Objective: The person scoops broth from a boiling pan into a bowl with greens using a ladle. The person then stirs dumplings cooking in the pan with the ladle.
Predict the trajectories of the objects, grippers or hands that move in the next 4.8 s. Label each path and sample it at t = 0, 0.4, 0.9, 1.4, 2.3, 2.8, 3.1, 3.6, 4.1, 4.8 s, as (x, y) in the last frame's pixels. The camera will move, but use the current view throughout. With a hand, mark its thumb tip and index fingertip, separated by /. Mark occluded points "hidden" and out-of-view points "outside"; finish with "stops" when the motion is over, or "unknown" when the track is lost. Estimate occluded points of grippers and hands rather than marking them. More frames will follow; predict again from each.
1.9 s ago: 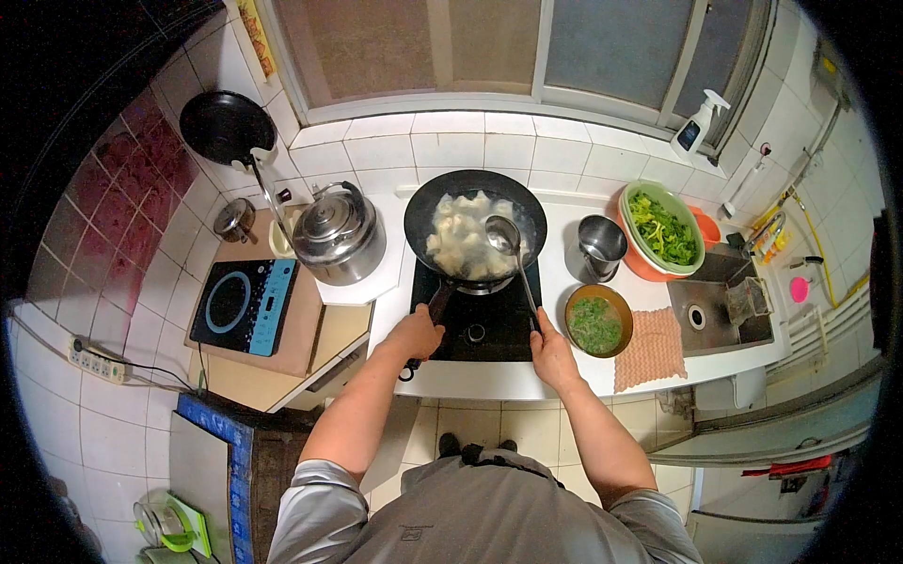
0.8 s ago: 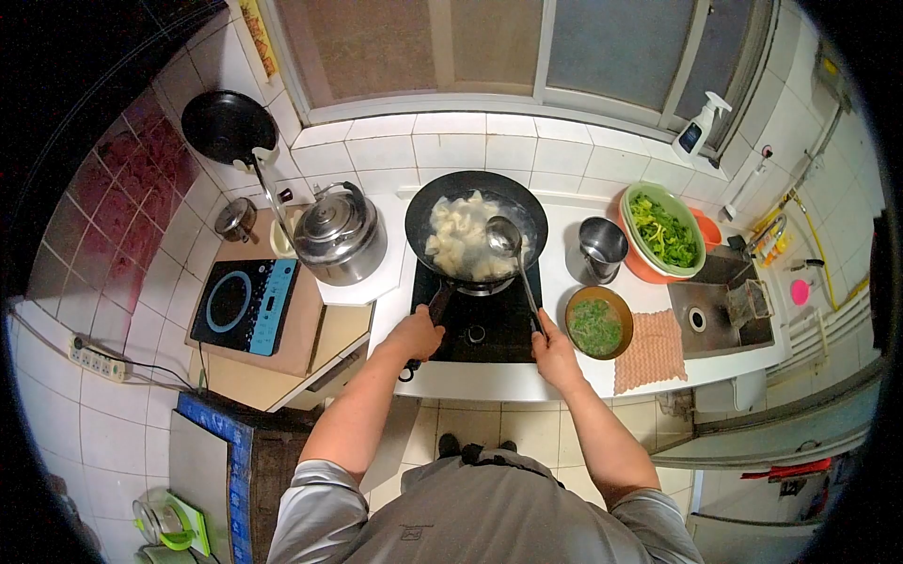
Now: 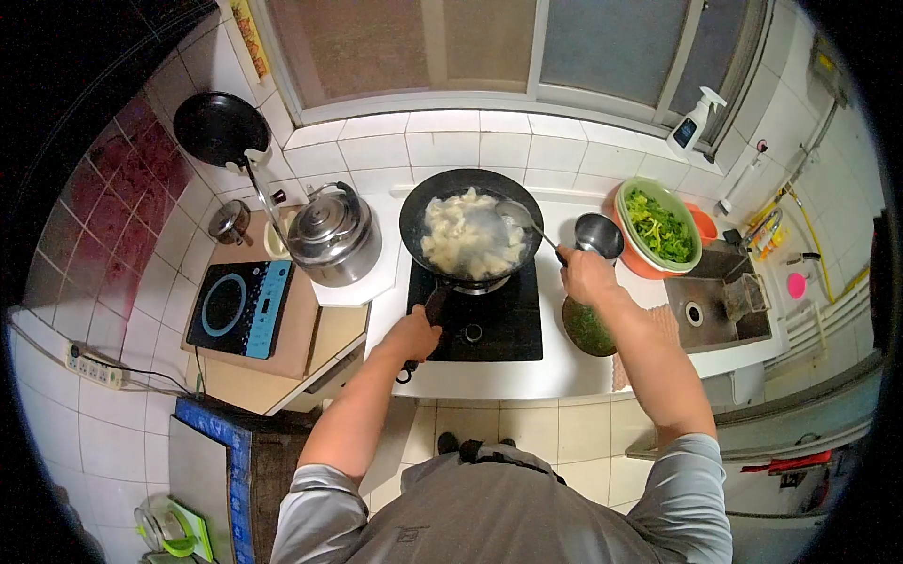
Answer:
steel ladle with black handle: (536, 230) (526, 254) (490, 271) (511, 233) (505, 218) (514, 218) (526, 225) (509, 244) (499, 258) (509, 257)
right hand: (567, 270)/(563, 255) (562, 267)/(564, 275) (532, 275)/(529, 286) (540, 267)/(539, 247) (521, 245)/(525, 235) (545, 253)/(540, 237) (553, 262)/(548, 247) (539, 280)/(540, 268) (548, 301)/(543, 284) (550, 303)/(545, 278)

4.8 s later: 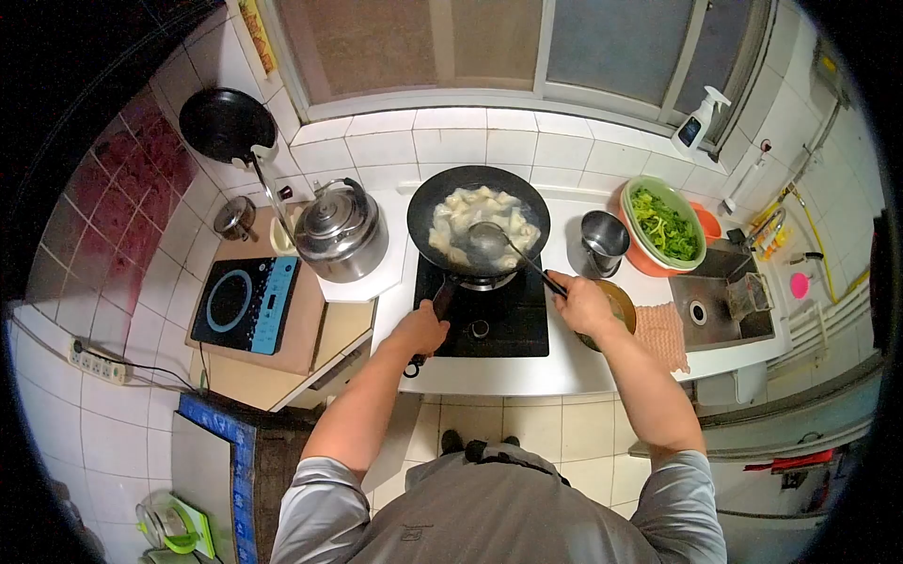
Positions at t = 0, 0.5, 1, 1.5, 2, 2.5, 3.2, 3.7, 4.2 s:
right hand: (558, 298)/(552, 274) (544, 316)/(550, 291) stops

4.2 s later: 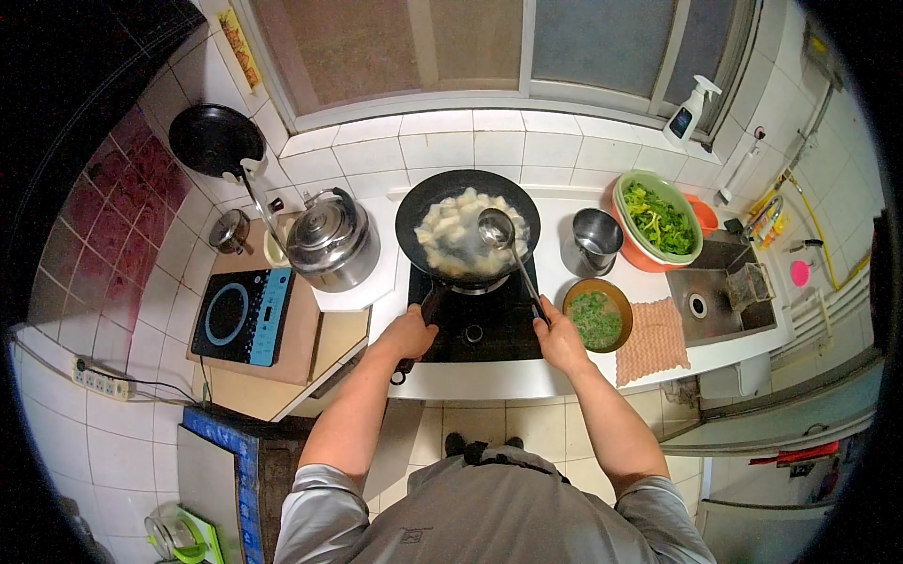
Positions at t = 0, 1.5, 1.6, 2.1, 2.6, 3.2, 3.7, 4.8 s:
steel ladle with black handle: (515, 255) (514, 256) (514, 256) (515, 256) (516, 256) (494, 275) (505, 248) (510, 249)
right hand: (538, 319)/(543, 295) (540, 320)/(544, 296) (540, 320)/(545, 296) (540, 319)/(545, 299) (541, 319)/(546, 296) (545, 319)/(540, 298) (545, 293)/(540, 269) (541, 277)/(535, 278)

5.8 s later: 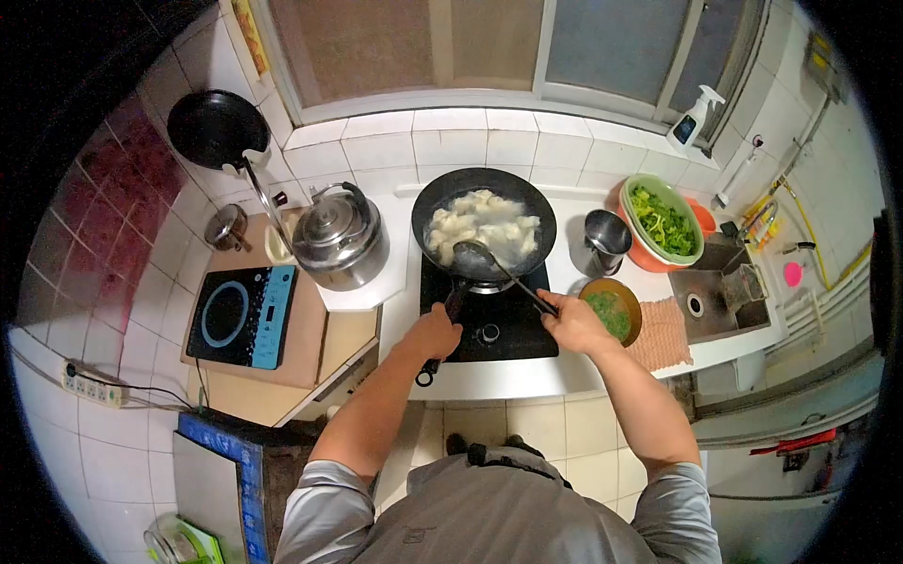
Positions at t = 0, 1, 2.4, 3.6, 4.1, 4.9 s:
steel ladle with black handle: (505, 274) (516, 205) (504, 263) (542, 242) (523, 246) (529, 223)
left hand: (455, 326)/(435, 315) (458, 327)/(437, 322) (457, 329)/(438, 319) (461, 329)/(450, 326) stops
right hand: (547, 319)/(542, 293) (538, 239)/(535, 226) (569, 309)/(556, 290) (567, 274)/(563, 269) (563, 294)/(555, 283) (560, 272)/(560, 249)

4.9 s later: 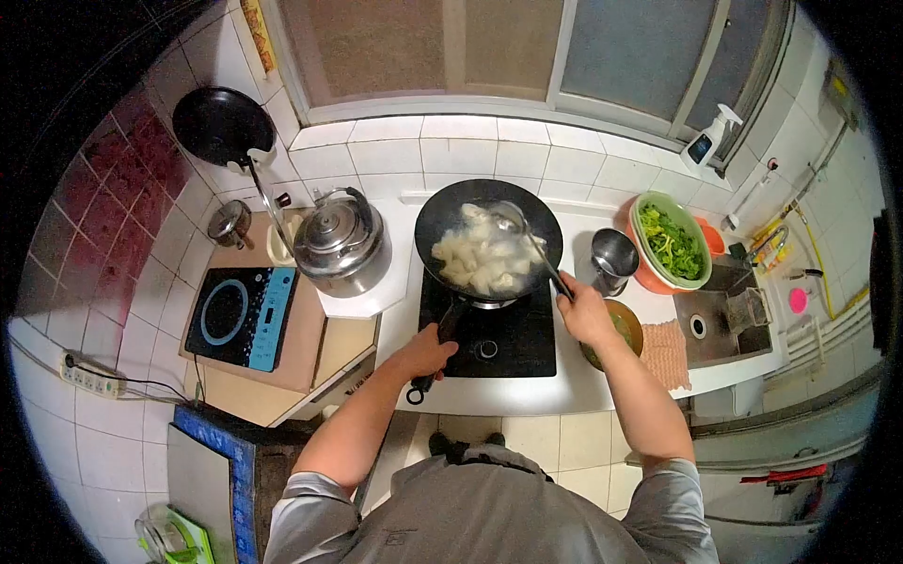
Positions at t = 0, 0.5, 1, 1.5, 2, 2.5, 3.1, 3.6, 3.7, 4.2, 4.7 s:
steel ladle with black handle: (533, 244) (509, 219) (502, 241) (497, 268) (495, 257) (501, 260) (503, 251) (484, 236) (486, 234) (501, 228) (543, 239)
right hand: (562, 296)/(564, 272) (540, 250)/(536, 231) (542, 274)/(535, 265) (546, 322)/(543, 299) (536, 316)/(530, 287) (546, 316)/(536, 288) (532, 299)/(533, 279) (509, 281)/(510, 262) (511, 277)/(513, 259) (520, 274)/(525, 256) (563, 280)/(565, 261)

